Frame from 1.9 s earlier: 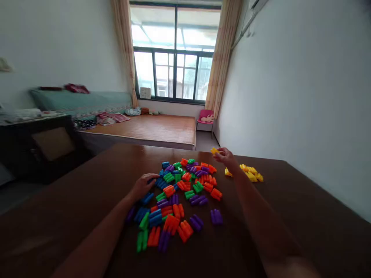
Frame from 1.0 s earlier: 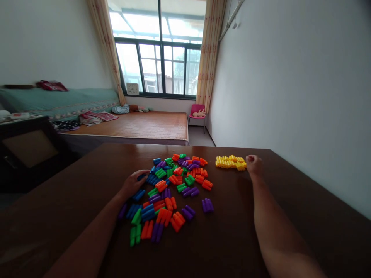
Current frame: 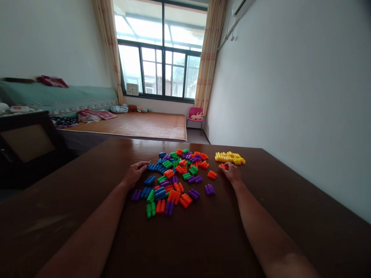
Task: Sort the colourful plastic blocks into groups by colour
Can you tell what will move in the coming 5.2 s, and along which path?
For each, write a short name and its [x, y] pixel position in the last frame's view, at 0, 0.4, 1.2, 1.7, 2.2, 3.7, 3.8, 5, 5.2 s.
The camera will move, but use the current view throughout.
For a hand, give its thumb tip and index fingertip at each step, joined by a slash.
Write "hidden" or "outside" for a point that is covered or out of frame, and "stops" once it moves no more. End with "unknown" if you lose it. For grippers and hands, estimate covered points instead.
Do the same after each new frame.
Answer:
orange plastic block: [212, 175] [210, 173] [236, 168] [227, 167] stops
orange plastic block: [204, 165] [204, 165] [204, 165] [204, 165] [204, 166] [233, 170] stops
orange plastic block: hidden hidden hidden hidden hidden [202, 168] [204, 169] [236, 170] [236, 170]
right hand: [221, 166]/[225, 166] [207, 171]/[210, 170] [236, 171]/[233, 165] [225, 166]/[221, 162] [204, 169]/[202, 165] [208, 170]/[200, 169] [209, 168]/[204, 168] [184, 179]/[185, 173] [186, 211]/[184, 198]

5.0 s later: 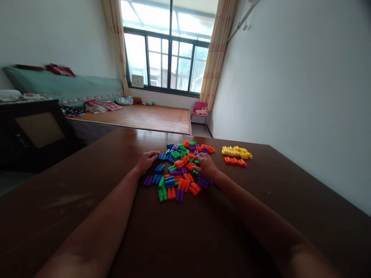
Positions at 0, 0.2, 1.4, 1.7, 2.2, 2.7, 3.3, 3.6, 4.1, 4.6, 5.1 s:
orange plastic block: [195, 189] [194, 188] [241, 168] [251, 163] stops
orange plastic block: hidden hidden [193, 178] [193, 178] [192, 169] [196, 167] [239, 155] [231, 157] stops
orange plastic block: hidden hidden hidden hidden hidden hidden hidden hidden hidden [181, 163] [198, 164]
left hand: [160, 155]/[162, 154] [161, 155]/[162, 154] [189, 176]/[196, 176] [186, 176]/[191, 176] [192, 180]/[190, 176] [194, 167]/[191, 171] [174, 155]/[173, 154] [176, 157]/[177, 156] [175, 162]/[177, 157] [183, 162]/[183, 159] [197, 167]/[194, 162]
right hand: [192, 168]/[193, 163] [195, 198]/[193, 186] [243, 153]/[241, 149] [205, 165]/[201, 160] [196, 175]/[190, 165] [196, 173]/[191, 161] [238, 158]/[240, 153] [229, 159]/[230, 154] [230, 156]/[229, 148] [205, 166]/[201, 161] [196, 171]/[195, 159]

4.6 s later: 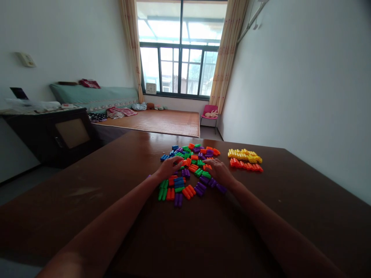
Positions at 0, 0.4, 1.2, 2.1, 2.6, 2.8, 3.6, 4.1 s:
orange plastic block: [181, 164] [196, 166] [248, 161] [242, 161] stops
purple plastic block: [221, 188] [221, 188] [221, 188] [223, 188] [222, 180] [246, 156] [277, 169] [278, 170]
left hand: [184, 163]/[185, 161] [196, 169]/[194, 164] [185, 160]/[185, 159] [188, 174]/[190, 174] [185, 171]/[188, 173] stops
right hand: [207, 169]/[202, 163] [195, 172]/[195, 160] [245, 160]/[247, 157] [217, 189]/[216, 180] [221, 184]/[219, 176] [244, 162]/[244, 158] [277, 169]/[282, 167] [209, 190]/[203, 180]

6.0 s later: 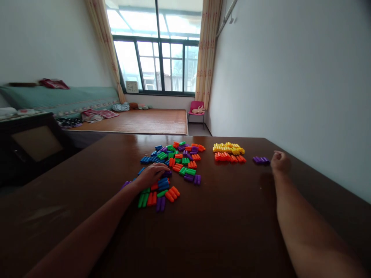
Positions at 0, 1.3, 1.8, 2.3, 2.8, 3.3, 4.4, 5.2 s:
purple plastic block: hidden [172, 172] [272, 151] [271, 160] stops
purple plastic block: hidden hidden hidden hidden hidden hidden [192, 154] [205, 168]
right hand: [275, 155]/[273, 152] [172, 182]/[170, 174] [261, 148]/[262, 146] [272, 161]/[272, 159] [241, 144]/[238, 142] [192, 181]/[190, 174] [191, 156]/[191, 151] [206, 170]/[204, 165]

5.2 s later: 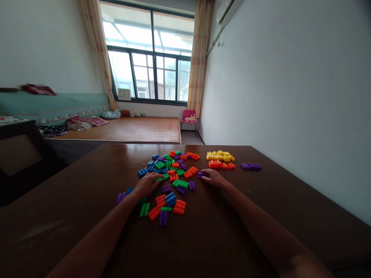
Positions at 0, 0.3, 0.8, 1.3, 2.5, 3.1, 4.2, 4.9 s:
purple plastic block: [202, 175] [202, 178] [255, 158] [248, 163] stops
orange plastic block: hidden hidden hidden hidden [185, 174] [185, 174] [185, 174] [193, 174]
green plastic block: hidden hidden hidden hidden [176, 152] hidden [188, 169] [188, 169]
left hand: [161, 180]/[164, 177] [161, 180]/[164, 177] [161, 180]/[164, 178] [161, 180]/[163, 177] [139, 162]/[144, 163] [164, 163]/[165, 160] [169, 185]/[169, 180] [160, 176]/[164, 175]
right hand: [202, 177]/[200, 173] [203, 182]/[203, 176] [251, 158]/[255, 158] [244, 161]/[249, 159] [180, 149]/[177, 152] [168, 160]/[169, 157] [192, 171]/[190, 170] [196, 174]/[193, 173]

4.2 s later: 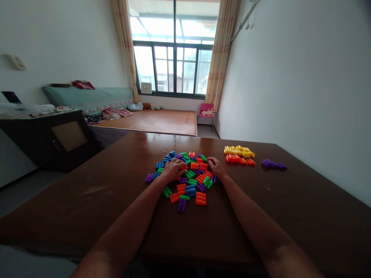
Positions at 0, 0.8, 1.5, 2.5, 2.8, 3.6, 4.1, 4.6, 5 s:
orange plastic block: [203, 166] [208, 165] [212, 164] [251, 156] [250, 156] [248, 159] [246, 157] [250, 161] [246, 160]
green plastic block: [203, 158] [203, 158] [212, 159] stops
left hand: [187, 171]/[187, 166] [179, 161]/[182, 161] [175, 158]/[179, 157] [168, 157]/[169, 159] [169, 158]/[169, 160] stops
right hand: [209, 161]/[207, 160] [212, 164]/[209, 163] [212, 167]/[209, 164] [254, 158]/[249, 155] [252, 159]/[250, 154] [249, 160]/[248, 156] [244, 160]/[241, 156] [254, 160]/[254, 158] [250, 159]/[250, 157]

